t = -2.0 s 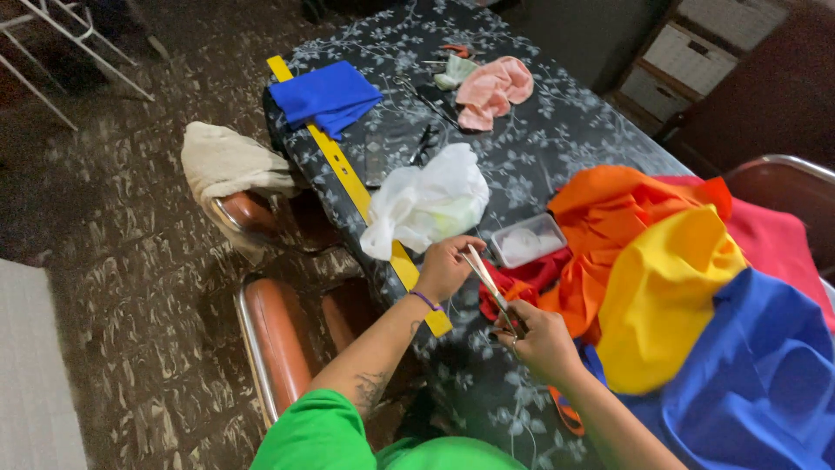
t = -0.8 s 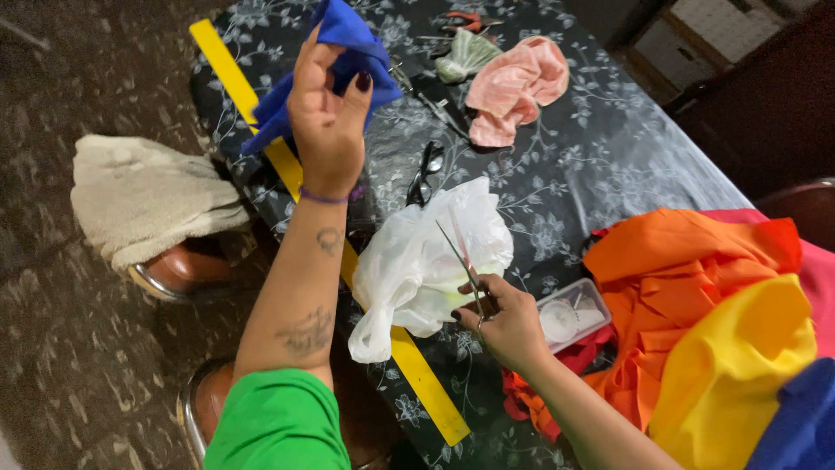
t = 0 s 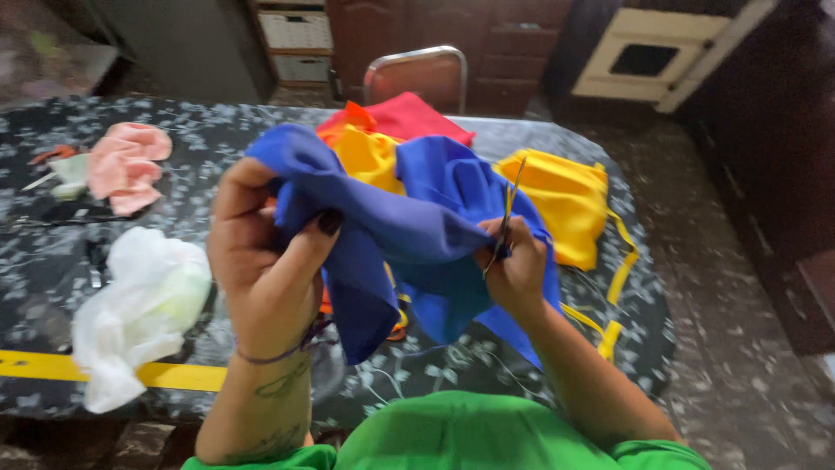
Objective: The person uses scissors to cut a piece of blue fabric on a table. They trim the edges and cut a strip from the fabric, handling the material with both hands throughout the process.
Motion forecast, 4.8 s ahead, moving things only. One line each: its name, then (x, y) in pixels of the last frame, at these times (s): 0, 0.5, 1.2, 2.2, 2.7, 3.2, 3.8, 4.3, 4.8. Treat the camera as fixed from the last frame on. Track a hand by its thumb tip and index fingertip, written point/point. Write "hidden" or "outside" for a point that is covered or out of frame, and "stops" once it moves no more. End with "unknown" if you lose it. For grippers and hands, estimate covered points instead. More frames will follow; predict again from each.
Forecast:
metal scissors: (505, 225) (583, 181) (548, 237) (515, 253) (559, 267) (558, 284) (719, 128) (545, 284) (546, 330)
loose blue fabric piece: (385, 235) (533, 221) (531, 229) (513, 281) (486, 307) (485, 314) (555, 238) (541, 225) (536, 229)
left hand: (329, 216)/(286, 169) (494, 229)/(487, 213) (522, 254)/(506, 230) (502, 374)/(515, 377) (421, 342)/(439, 350) (447, 295)/(438, 288) (442, 202)/(442, 222) (454, 294)/(435, 285) (493, 323)/(484, 323)
right hand: (481, 249)/(490, 235) (579, 201)/(587, 171) (515, 266)/(529, 249) (489, 286)/(515, 273) (549, 305)/(555, 293) (551, 320)/(557, 309) (671, 171)/(696, 156) (532, 311)/(537, 303) (535, 353)/(537, 347)

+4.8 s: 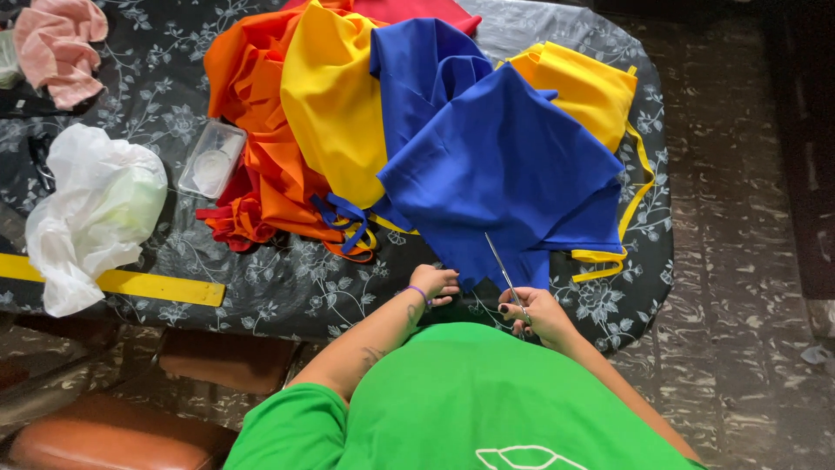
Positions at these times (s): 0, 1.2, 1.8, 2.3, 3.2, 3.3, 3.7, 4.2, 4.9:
metal scissors: (509, 283) (482, 306) (477, 311) (478, 312) (471, 300) (469, 298) (469, 299) (469, 301) (459, 281)
left hand: (460, 276)/(453, 276) (459, 288)/(447, 280) (462, 296)/(445, 285) (462, 298)/(446, 286) (464, 302)/(450, 289) stops
right hand: (497, 307)/(500, 299) (483, 334)/(479, 330) (476, 339)/(477, 338) (479, 340)/(480, 336) (469, 323)/(473, 328) (467, 321)/(472, 327) (467, 323)/(474, 328) (464, 327)/(470, 328) (453, 297)/(468, 311)

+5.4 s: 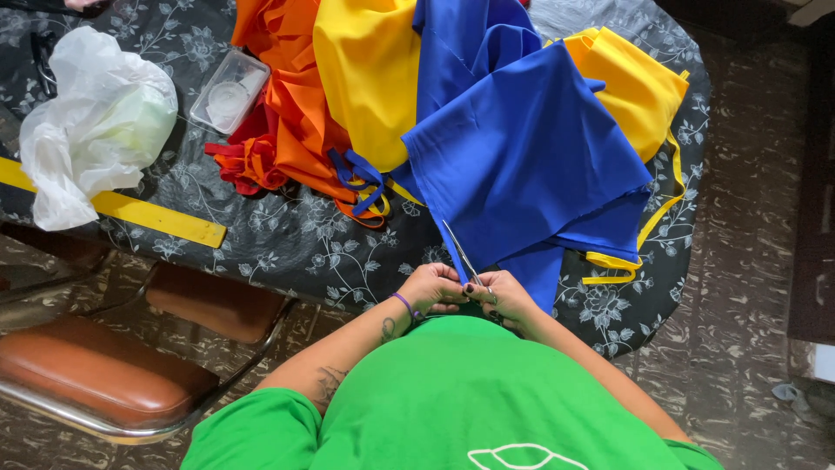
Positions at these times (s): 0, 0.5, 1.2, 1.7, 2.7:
metal scissors: (470, 268) (469, 250) (466, 248) (465, 236) (461, 225)
left hand: (470, 294)/(459, 278) (475, 298)/(463, 283) (474, 300)/(465, 285) (480, 310)/(474, 293) (486, 319)/(478, 308)
right hand: (463, 285)/(471, 295) (462, 267)/(470, 278) (455, 267)/(466, 276) (458, 250)/(465, 261) (455, 238)/(462, 248)

